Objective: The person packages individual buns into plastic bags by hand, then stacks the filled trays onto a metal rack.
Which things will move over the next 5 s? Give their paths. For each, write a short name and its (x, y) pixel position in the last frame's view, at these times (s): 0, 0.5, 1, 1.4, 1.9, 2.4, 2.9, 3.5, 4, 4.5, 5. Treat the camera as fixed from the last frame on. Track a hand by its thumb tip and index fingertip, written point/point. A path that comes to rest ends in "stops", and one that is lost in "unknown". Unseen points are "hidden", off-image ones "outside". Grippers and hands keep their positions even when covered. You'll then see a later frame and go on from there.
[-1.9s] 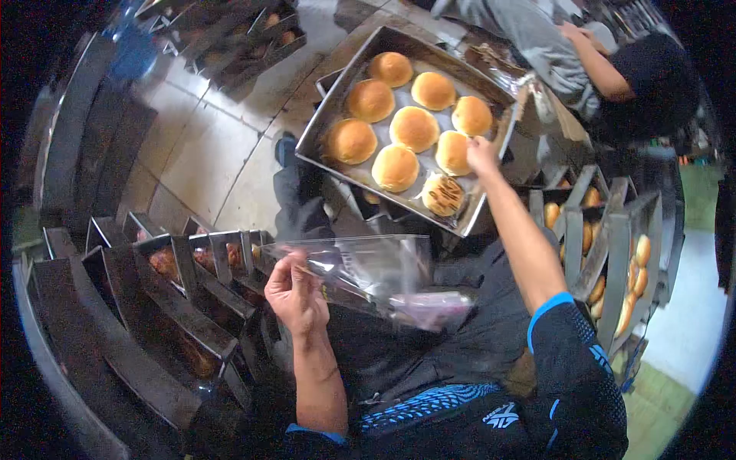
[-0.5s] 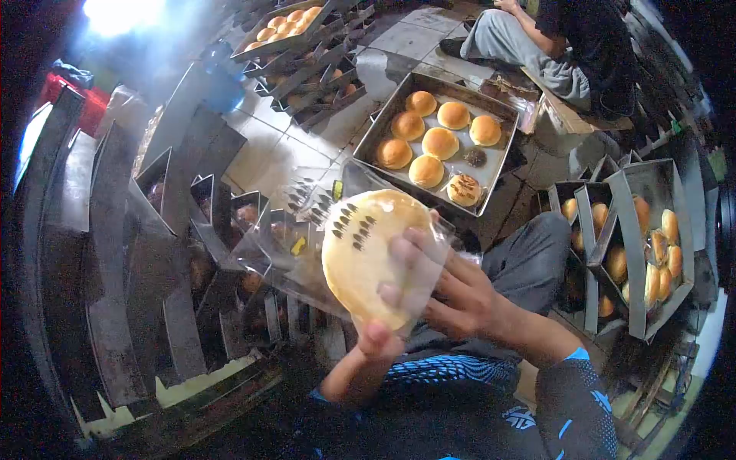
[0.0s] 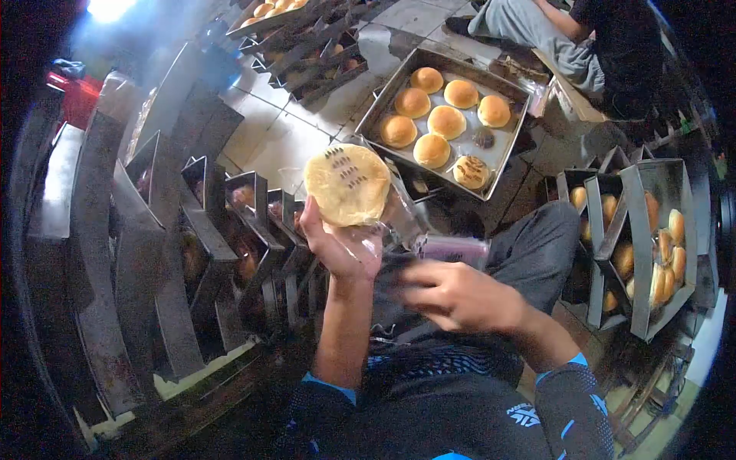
round golden bun: (346, 185) (384, 189) (402, 235) (382, 226) (364, 207) (362, 263) (469, 158) (484, 139) stops
clear printed plastic bag: (351, 195) (385, 197) (402, 235) (380, 240) (364, 203) (362, 263) (469, 158) (484, 139) stops
clear printed plastic bag: hidden hidden hidden hidden hidden hidden hidden hidden (464, 207) (376, 182) (388, 170)
left hand: (303, 201)/(346, 165) (341, 192)/(359, 173) (366, 223)/(399, 214) (331, 242)/(324, 233) (334, 195)/(332, 199) (321, 271)/(324, 274) (356, 206)/(355, 205) (446, 245)/(447, 230) (433, 224)/(434, 217) (339, 172)/(342, 176) (343, 163)/(348, 165)
right hand: (416, 299)/(392, 277) (387, 263)/(386, 260) (416, 225)/(420, 214) (410, 215)/(412, 201) (356, 177)/(374, 184) (414, 226)/(420, 230) (473, 144)/(480, 145) (461, 249)/(461, 238) (512, 191)/(513, 186) (480, 101)/(489, 93) (493, 97)/(497, 96)

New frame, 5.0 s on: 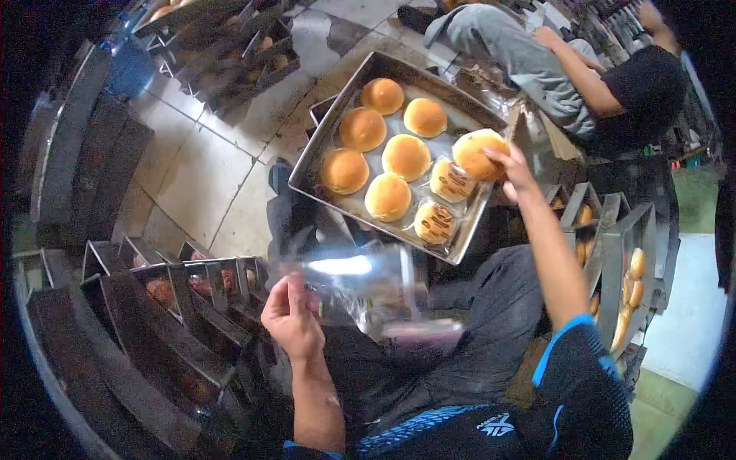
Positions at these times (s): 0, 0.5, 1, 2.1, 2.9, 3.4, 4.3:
round golden bun: (480, 155) (375, 359) outside (318, 338) (405, 377) (333, 338) (338, 303)
clear printed plastic bag: (357, 282) (310, 318) outside (312, 328) (400, 371) (335, 344) (337, 301)
left hand: (292, 277)/(297, 274) (335, 448)/(395, 352) unknown
right hand: (488, 150)/(487, 142) (448, 423)/(448, 433) outside outside (471, 401)/(471, 395) (374, 360)/(382, 353) (375, 341)/(365, 291)

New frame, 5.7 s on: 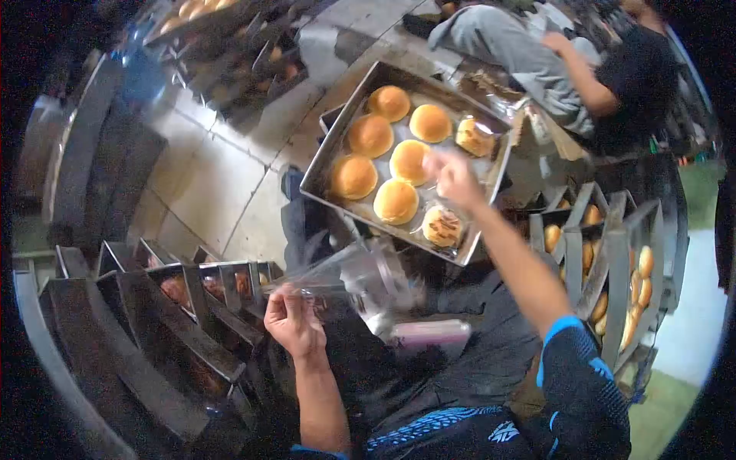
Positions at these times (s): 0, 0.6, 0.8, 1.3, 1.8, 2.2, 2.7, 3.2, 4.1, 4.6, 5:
round golden bun: (430, 123) (447, 147) (422, 284) (401, 429) (344, 337) (357, 324) (377, 353) (327, 310) (335, 343) (436, 117) (436, 117)
clear printed plastic bag: (351, 282) (357, 266) (355, 274) (327, 354) (331, 290) (339, 302) (362, 323) (332, 308) (334, 340) (436, 117) (436, 117)
left hand: (288, 289)/(296, 290) (290, 273)/(296, 269) (329, 290)/(326, 278) outside/(373, 439) (315, 438)/(341, 378) (342, 405)/(363, 353) (392, 413)/(385, 352) (305, 378)/(297, 371) (300, 387)/(305, 388) (417, 334)/(409, 318) (429, 338)/(423, 337)
right hand: (427, 164)/(427, 160) (464, 141)/(452, 134) (440, 323)/(432, 290) outside (436, 458)/(428, 457) (424, 453)/(420, 448) (455, 419)/(460, 417) (380, 347)/(382, 344) (378, 379)/(371, 362) (465, 137)/(464, 133) (447, 348)/(444, 339)

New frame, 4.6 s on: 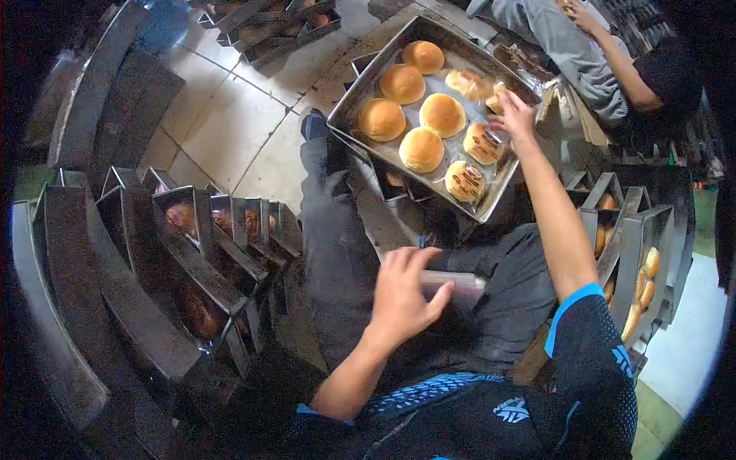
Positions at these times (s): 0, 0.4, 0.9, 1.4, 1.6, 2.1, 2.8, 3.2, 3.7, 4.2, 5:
round golden bun: (442, 115) (442, 115) (442, 115) (442, 115) (444, 115) (478, 154) (421, 407) (331, 297) (384, 267) (339, 243) (424, 307)
clear printed plastic bag: hidden hidden (406, 241) (366, 253) (362, 287) (376, 193) (335, 313) (323, 248) (370, 241) (331, 228) (403, 286)
left hand: (440, 275)/(434, 257) (445, 287)/(440, 285) (391, 236)/(395, 226) (301, 202)/(305, 208) (292, 194)/(300, 199) (329, 192)/(333, 194) outside/(399, 431) (291, 368)/(329, 299) (341, 331)/(365, 261) (296, 287)/(342, 237) (397, 350)/(394, 310)
right hand: (499, 96)/(498, 93) (464, 299)/(462, 290) (511, 286)/(511, 279) (448, 99)/(452, 100) (438, 84)/(447, 100) (521, 142)/(493, 135) (458, 429)/(430, 443) (448, 398)/(421, 396) (420, 395)/(419, 393) (447, 454)/(450, 455) (486, 313)/(489, 305)

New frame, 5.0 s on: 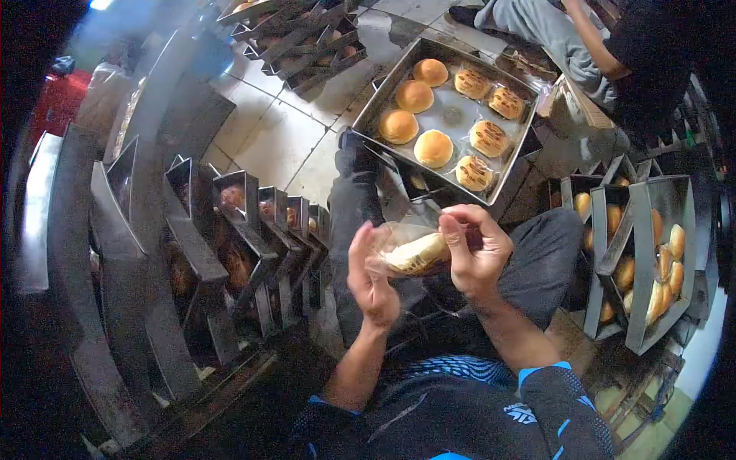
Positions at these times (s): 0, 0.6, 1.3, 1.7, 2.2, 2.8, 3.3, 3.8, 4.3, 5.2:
round golden bun: (416, 253) (385, 259) (367, 235) (375, 213) (366, 274) (455, 109) stops
round golden bun: (434, 148) (434, 148) (434, 148) (434, 148) (434, 148) (434, 148) (434, 148) (434, 148) (435, 157) (342, 201)
clear printed plastic bag: (408, 251) (391, 259) (372, 239) (378, 214) (367, 275) (455, 109) stops
clear printed plastic bag: hidden hidden hidden hidden hidden hidden hidden (375, 203) (388, 215) (361, 194)
left hand: (373, 257)/(378, 234) (316, 265)/(316, 259) (319, 242)/(312, 239) (310, 218)/(313, 221) (317, 277)/(322, 282) (444, 244)/(440, 227) (465, 257)/(456, 235) (330, 204)/(331, 206) (326, 187)/(328, 187) (295, 230)/(324, 193)
right hand: (444, 222)/(447, 215) (405, 220)/(400, 217) (384, 219)/(386, 217) (378, 162)/(387, 178) (395, 255)/(391, 240) (473, 142)/(474, 143) (491, 239)/(489, 236) (438, 160)/(432, 164) (427, 154)/(437, 141) (425, 330)/(406, 323)

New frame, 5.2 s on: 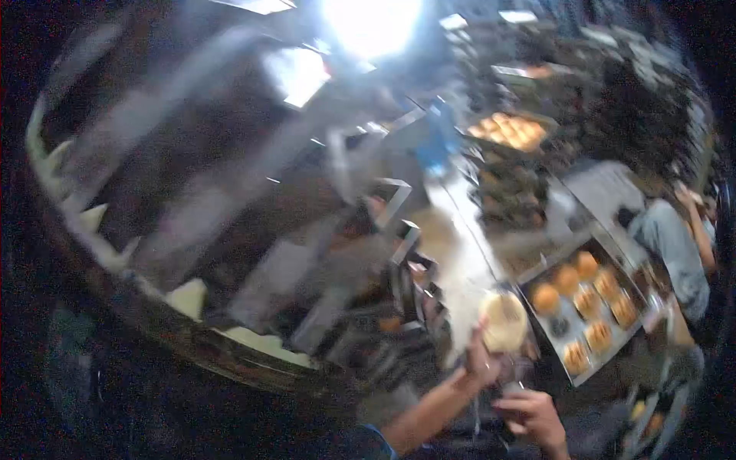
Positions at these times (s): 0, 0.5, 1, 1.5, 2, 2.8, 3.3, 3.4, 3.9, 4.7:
round golden bun: (503, 321) (496, 330) (513, 352) (501, 337) (474, 374) (564, 321) stops
round golden bun: (587, 264) (587, 264) (587, 264) (587, 264) (587, 264) (587, 264) (587, 264) (587, 264) (588, 269) (551, 343)
clear printed plastic bag: (504, 328) (497, 338) (505, 366) (500, 342) (472, 377) (564, 321) stops
clear printed plastic bag: hidden hidden hidden hidden hidden hidden (557, 357) (543, 339) (519, 310) (528, 330)
left hand: (481, 316)/(503, 308) (477, 319)/(505, 319) (486, 341)/(484, 335) (479, 311)/(480, 313) (460, 351)/(459, 356) (527, 397)/(524, 396) (533, 343)/(536, 345) (517, 324)/(517, 326) (495, 289)/(496, 293) (503, 309)/(511, 306)
right hand: (505, 418)/(500, 405) (525, 370)/(532, 359) (545, 348)/(549, 344) (533, 305)/(532, 317) (513, 364)/(519, 354) (539, 399)/(540, 394) (596, 357)/(594, 354) (580, 345)/(579, 342) (588, 246)/(592, 256) (547, 362)/(563, 335)

